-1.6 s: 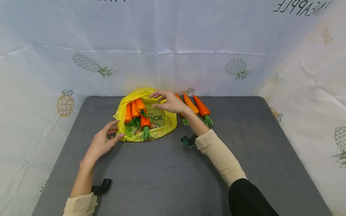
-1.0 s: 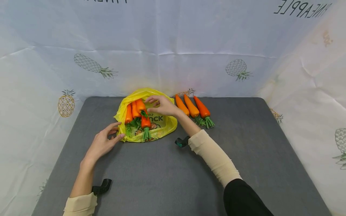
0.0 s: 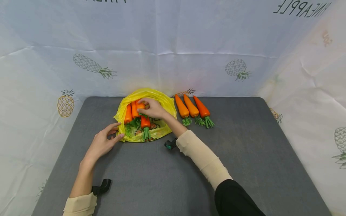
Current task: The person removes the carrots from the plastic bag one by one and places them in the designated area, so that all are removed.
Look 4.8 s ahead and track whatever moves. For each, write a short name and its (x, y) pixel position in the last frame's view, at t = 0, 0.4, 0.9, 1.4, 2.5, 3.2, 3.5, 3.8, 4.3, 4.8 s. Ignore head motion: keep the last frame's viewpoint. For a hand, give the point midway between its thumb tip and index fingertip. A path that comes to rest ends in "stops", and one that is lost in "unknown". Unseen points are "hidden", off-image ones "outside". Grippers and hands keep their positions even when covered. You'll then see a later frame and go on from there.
orange toy carrot with green leaves: (141, 107) (141, 107) (142, 107) (144, 108) (155, 110) (172, 104) (180, 102) (187, 101) (200, 101) (210, 103)
right hand: (135, 107) (134, 108) (135, 107) (138, 110) (150, 114) (168, 108) (176, 105) (184, 103) (198, 102) (209, 104)

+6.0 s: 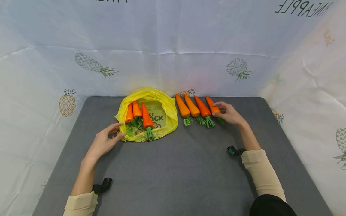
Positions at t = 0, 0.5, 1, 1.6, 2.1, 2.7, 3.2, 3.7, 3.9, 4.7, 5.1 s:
right hand: (213, 110) (212, 111) (214, 109) (211, 105) (197, 103) (182, 105) (170, 106) (160, 110) (156, 112) (145, 121) (142, 123)

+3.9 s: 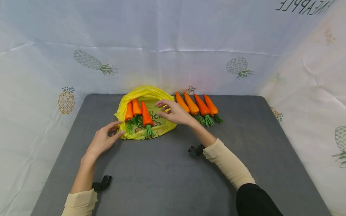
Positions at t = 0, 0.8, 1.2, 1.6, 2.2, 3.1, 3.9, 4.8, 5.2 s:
red-orange toy carrot with green stalks: (146, 118) (146, 118) (146, 118) (148, 118) (150, 118) (151, 117) (154, 117) (178, 103) (191, 99)
right hand: (155, 111) (144, 119) (142, 121) (143, 123) (145, 123) (147, 122) (152, 123) (178, 109) (192, 104)

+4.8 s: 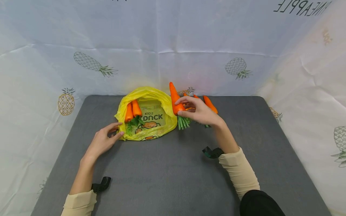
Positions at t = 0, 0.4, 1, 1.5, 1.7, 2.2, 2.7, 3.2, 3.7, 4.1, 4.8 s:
red-orange toy carrot with green stalks: (177, 104) (190, 100) (208, 99) (217, 100) (220, 102) (220, 106) stops
right hand: (177, 110) (191, 104) (209, 103) (218, 103) (221, 104) (222, 109) (222, 110) (222, 110) (224, 106) (223, 103) (206, 96)

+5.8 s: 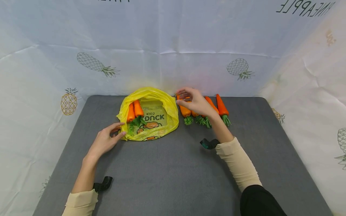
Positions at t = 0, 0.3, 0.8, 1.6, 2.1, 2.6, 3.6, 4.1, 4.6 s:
orange toy carrot with broad leaves: (139, 110) (139, 110) (139, 110) (139, 110) (138, 111) (142, 111) (148, 112) (156, 111) (169, 114)
right hand: (175, 98) (165, 100) (149, 106) (136, 111) (134, 112) (136, 115) (143, 115) (152, 114) (166, 117)

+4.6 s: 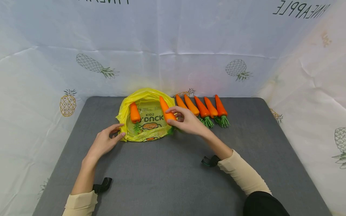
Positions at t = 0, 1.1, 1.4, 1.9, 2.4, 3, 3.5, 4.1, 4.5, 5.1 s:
orange toy carrot with broad leaves: (169, 115) (184, 132) (184, 134) (183, 136) stops
right hand: (166, 118) (182, 135) (183, 137) (182, 139) (180, 142) (183, 139) (178, 127) (158, 119) (149, 114) (137, 111)

